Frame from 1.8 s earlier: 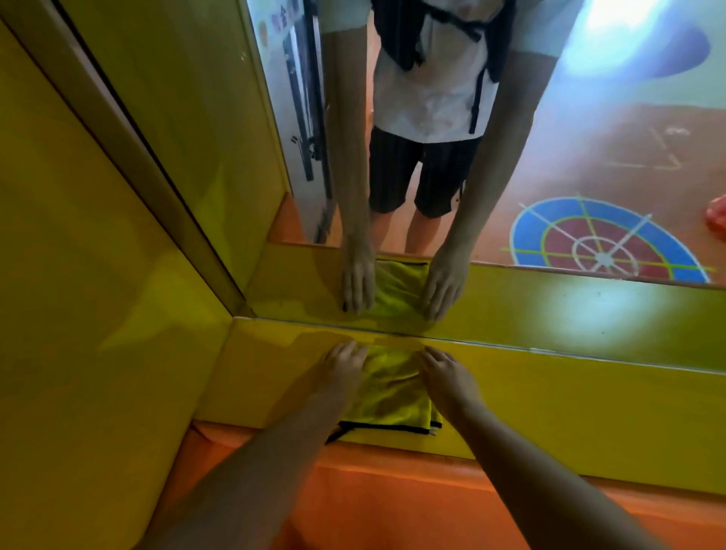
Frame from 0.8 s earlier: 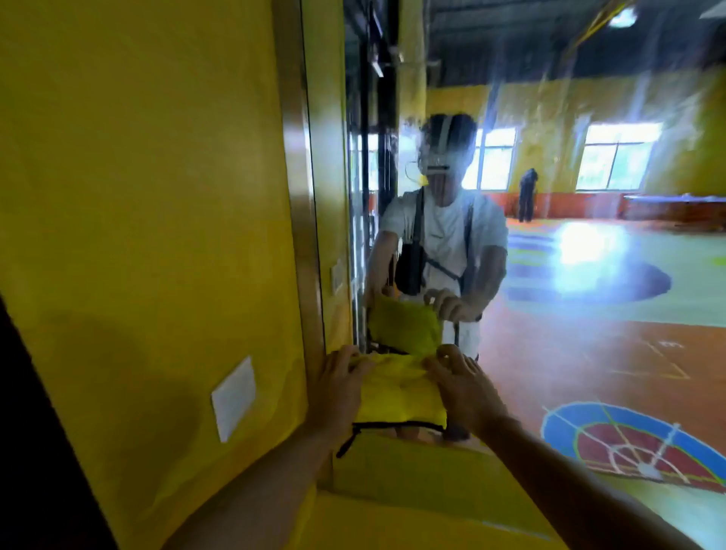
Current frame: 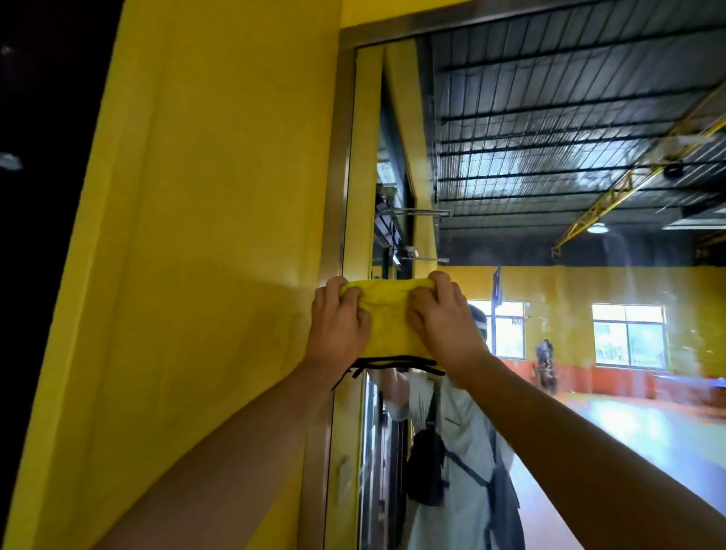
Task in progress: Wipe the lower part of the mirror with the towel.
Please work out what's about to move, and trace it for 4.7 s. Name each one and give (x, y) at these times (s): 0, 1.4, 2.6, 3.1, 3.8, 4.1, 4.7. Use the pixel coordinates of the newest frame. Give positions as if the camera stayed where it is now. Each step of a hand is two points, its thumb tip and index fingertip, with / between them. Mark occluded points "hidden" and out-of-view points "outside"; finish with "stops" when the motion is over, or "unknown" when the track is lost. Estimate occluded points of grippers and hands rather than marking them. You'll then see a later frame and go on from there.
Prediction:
yellow towel with black trim: (390, 323) (382, 284) (373, 480) outside outside outside outside
left hand: (356, 308)/(355, 294) (369, 280)/(364, 255) (359, 482)/(352, 448) outside outside outside outside
right hand: (415, 309)/(420, 300) (388, 288)/(393, 256) (379, 499)/(383, 461) outside outside outside outside

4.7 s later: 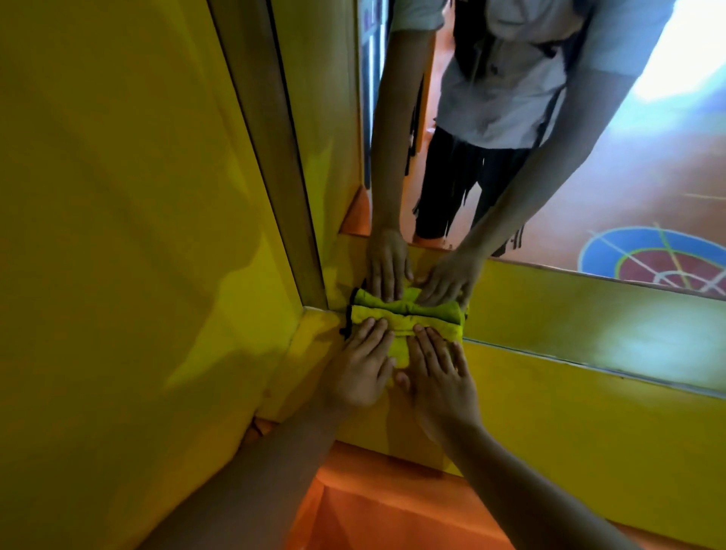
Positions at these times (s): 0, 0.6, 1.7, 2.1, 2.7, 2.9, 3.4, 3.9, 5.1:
yellow towel with black trim: (403, 339) (419, 349) hidden hidden hidden hidden hidden hidden hidden
left hand: (396, 353)/(390, 336) (379, 348)/(383, 330) unknown
right hand: (402, 372)/(414, 341) (459, 357)/(453, 328) unknown

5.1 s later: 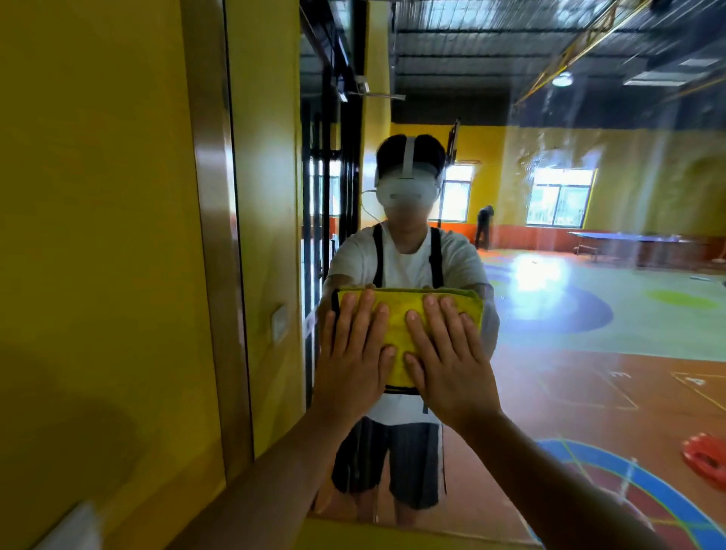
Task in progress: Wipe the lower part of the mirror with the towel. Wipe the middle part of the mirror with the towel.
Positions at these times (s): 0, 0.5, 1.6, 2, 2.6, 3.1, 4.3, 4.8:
yellow towel with black trim: (404, 339) (391, 466) outside outside outside (414, 452) outside outside
left hand: (390, 346)/(378, 306) (384, 477)/(370, 438) outside outside outside (379, 443)/(388, 416) outside outside
right hand: (410, 353)/(417, 313) (395, 486)/(399, 448) outside outside outside (454, 443)/(453, 432) outside outside

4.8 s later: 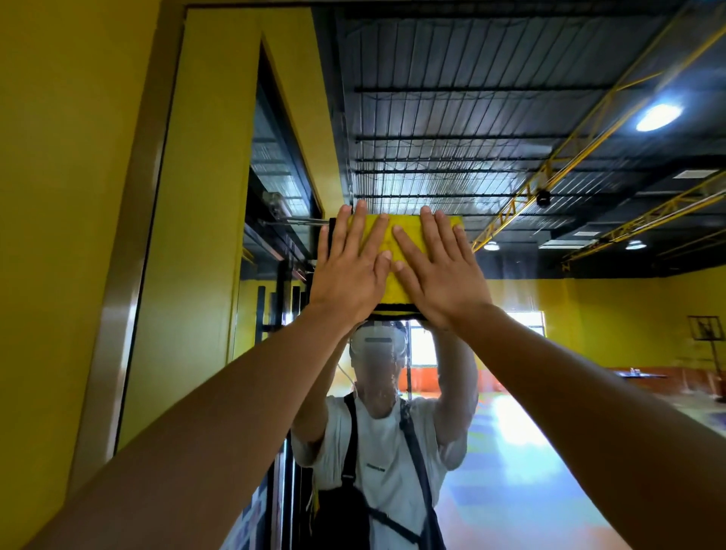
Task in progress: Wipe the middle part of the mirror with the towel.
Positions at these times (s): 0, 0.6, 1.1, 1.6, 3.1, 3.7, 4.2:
yellow towel with black trim: (395, 265) (402, 329) (407, 403) (413, 503) outside outside outside
left hand: (385, 249)/(378, 213) (390, 322)/(375, 281) (393, 399)/(377, 353) (400, 504)/(381, 450) outside outside outside
right hand: (403, 263)/(403, 224) (411, 332)/(424, 288) (414, 406)/(427, 359) (419, 515)/(432, 459) outside outside outside

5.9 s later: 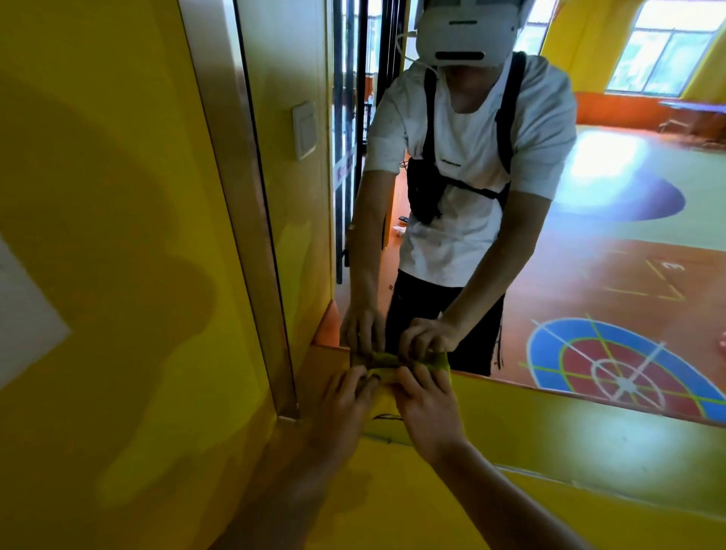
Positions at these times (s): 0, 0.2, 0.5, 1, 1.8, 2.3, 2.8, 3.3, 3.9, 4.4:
yellow towel with black trim: (386, 392) (400, 404) (451, 409) (725, 351) hidden hidden hidden outside outside (635, 426)
left hand: (380, 402)/(383, 381) (384, 402)/(385, 386) (425, 399)/(442, 390) (669, 326)/(717, 303) unknown
right hand: (399, 397)/(397, 386) (416, 404)/(414, 395) (474, 407)/(472, 398) outside unknown

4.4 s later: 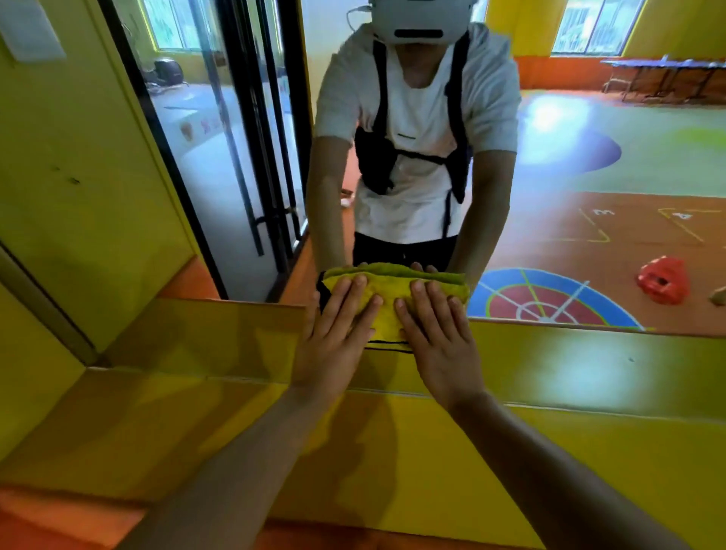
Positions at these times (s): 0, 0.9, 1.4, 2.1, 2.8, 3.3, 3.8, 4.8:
yellow towel with black trim: (389, 310) (387, 403) (392, 458) outside hidden hidden hidden hidden
left hand: (376, 326)/(375, 292) (376, 425)/(370, 407) (367, 431)/(373, 413) outside unknown
right hand: (411, 326)/(403, 294) (387, 429)/(397, 404) (424, 451)/(420, 441) outside unknown

